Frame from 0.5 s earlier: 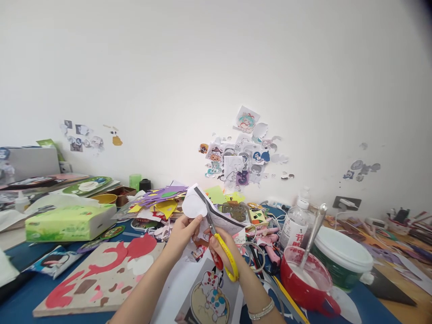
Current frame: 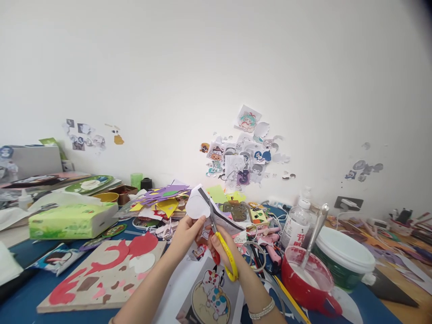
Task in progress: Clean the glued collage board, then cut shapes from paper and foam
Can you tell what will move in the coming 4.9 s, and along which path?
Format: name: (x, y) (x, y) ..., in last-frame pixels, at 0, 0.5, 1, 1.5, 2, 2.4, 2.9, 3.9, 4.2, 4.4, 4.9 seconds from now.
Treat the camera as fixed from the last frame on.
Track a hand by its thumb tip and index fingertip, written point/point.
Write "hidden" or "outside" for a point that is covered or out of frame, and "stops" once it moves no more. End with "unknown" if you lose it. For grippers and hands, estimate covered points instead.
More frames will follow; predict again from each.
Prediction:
printed paper sheet with black stripe: (223, 222) (224, 223) (224, 223) (225, 223) (224, 225) (225, 225) (225, 226) (226, 227) (226, 227) (227, 226) (216, 227)

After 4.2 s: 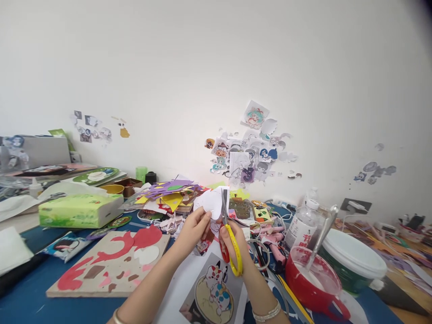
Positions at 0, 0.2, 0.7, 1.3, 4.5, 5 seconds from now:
rounded white paper cutout: (209, 202) (210, 202) (209, 201) (207, 200) (199, 202) (202, 203)
printed paper sheet with black stripe: (232, 223) (232, 223) (221, 223) (218, 223) (224, 225) (226, 223)
left hand: (213, 211)/(208, 222) (213, 212)/(209, 222) (208, 208)/(204, 219) (202, 204)/(199, 215) (205, 207)/(201, 224) (208, 209)/(202, 227)

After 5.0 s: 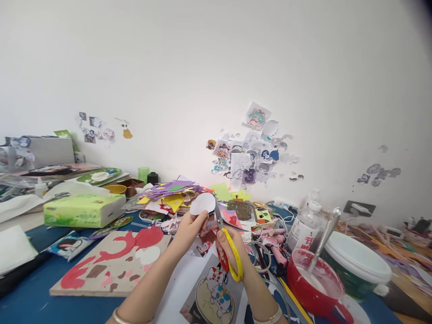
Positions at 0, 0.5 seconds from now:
printed paper sheet with black stripe: (227, 224) (226, 215)

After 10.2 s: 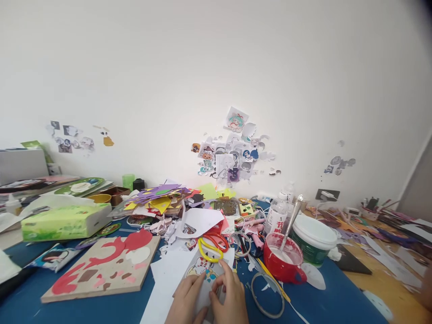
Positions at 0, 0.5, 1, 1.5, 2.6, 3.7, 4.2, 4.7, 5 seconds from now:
rounded white paper cutout: (205, 295) (202, 244) (204, 240) (204, 241) (206, 241) (207, 240) (212, 235) stops
left hand: (197, 305)/(206, 275) (201, 234)/(203, 239) (203, 228)/(204, 232) (205, 230)/(205, 233) (207, 237)/(210, 235) (207, 227)/(208, 233) (215, 230)/(213, 230) stops
right hand: (220, 294)/(222, 262) (216, 239)/(209, 221) (211, 236)/(212, 237) (208, 239)/(210, 240) (211, 240)/(210, 229) (216, 231)/(214, 231) (218, 229)/(213, 226) stops

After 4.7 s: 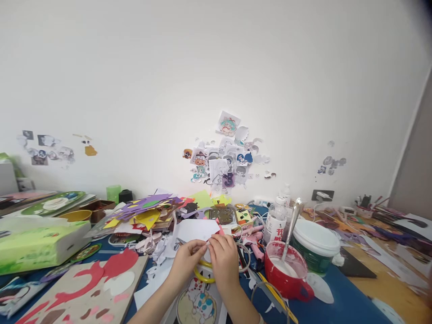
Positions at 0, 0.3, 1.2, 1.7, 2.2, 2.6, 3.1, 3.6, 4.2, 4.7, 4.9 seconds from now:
rounded white paper cutout: (207, 253) (207, 253) (204, 252) (204, 255) (205, 257) (205, 256) (204, 257) (204, 250) (203, 250) (206, 237) (207, 237)
right hand: (214, 242)/(208, 241) (215, 242)/(211, 241) (210, 242)/(206, 247) (210, 246)/(204, 249) (212, 248)/(206, 252) (214, 246)/(207, 249) (211, 247)/(206, 251) (216, 245)/(209, 248) (210, 247)/(203, 243) (211, 246)/(209, 251) (211, 246)/(208, 252)

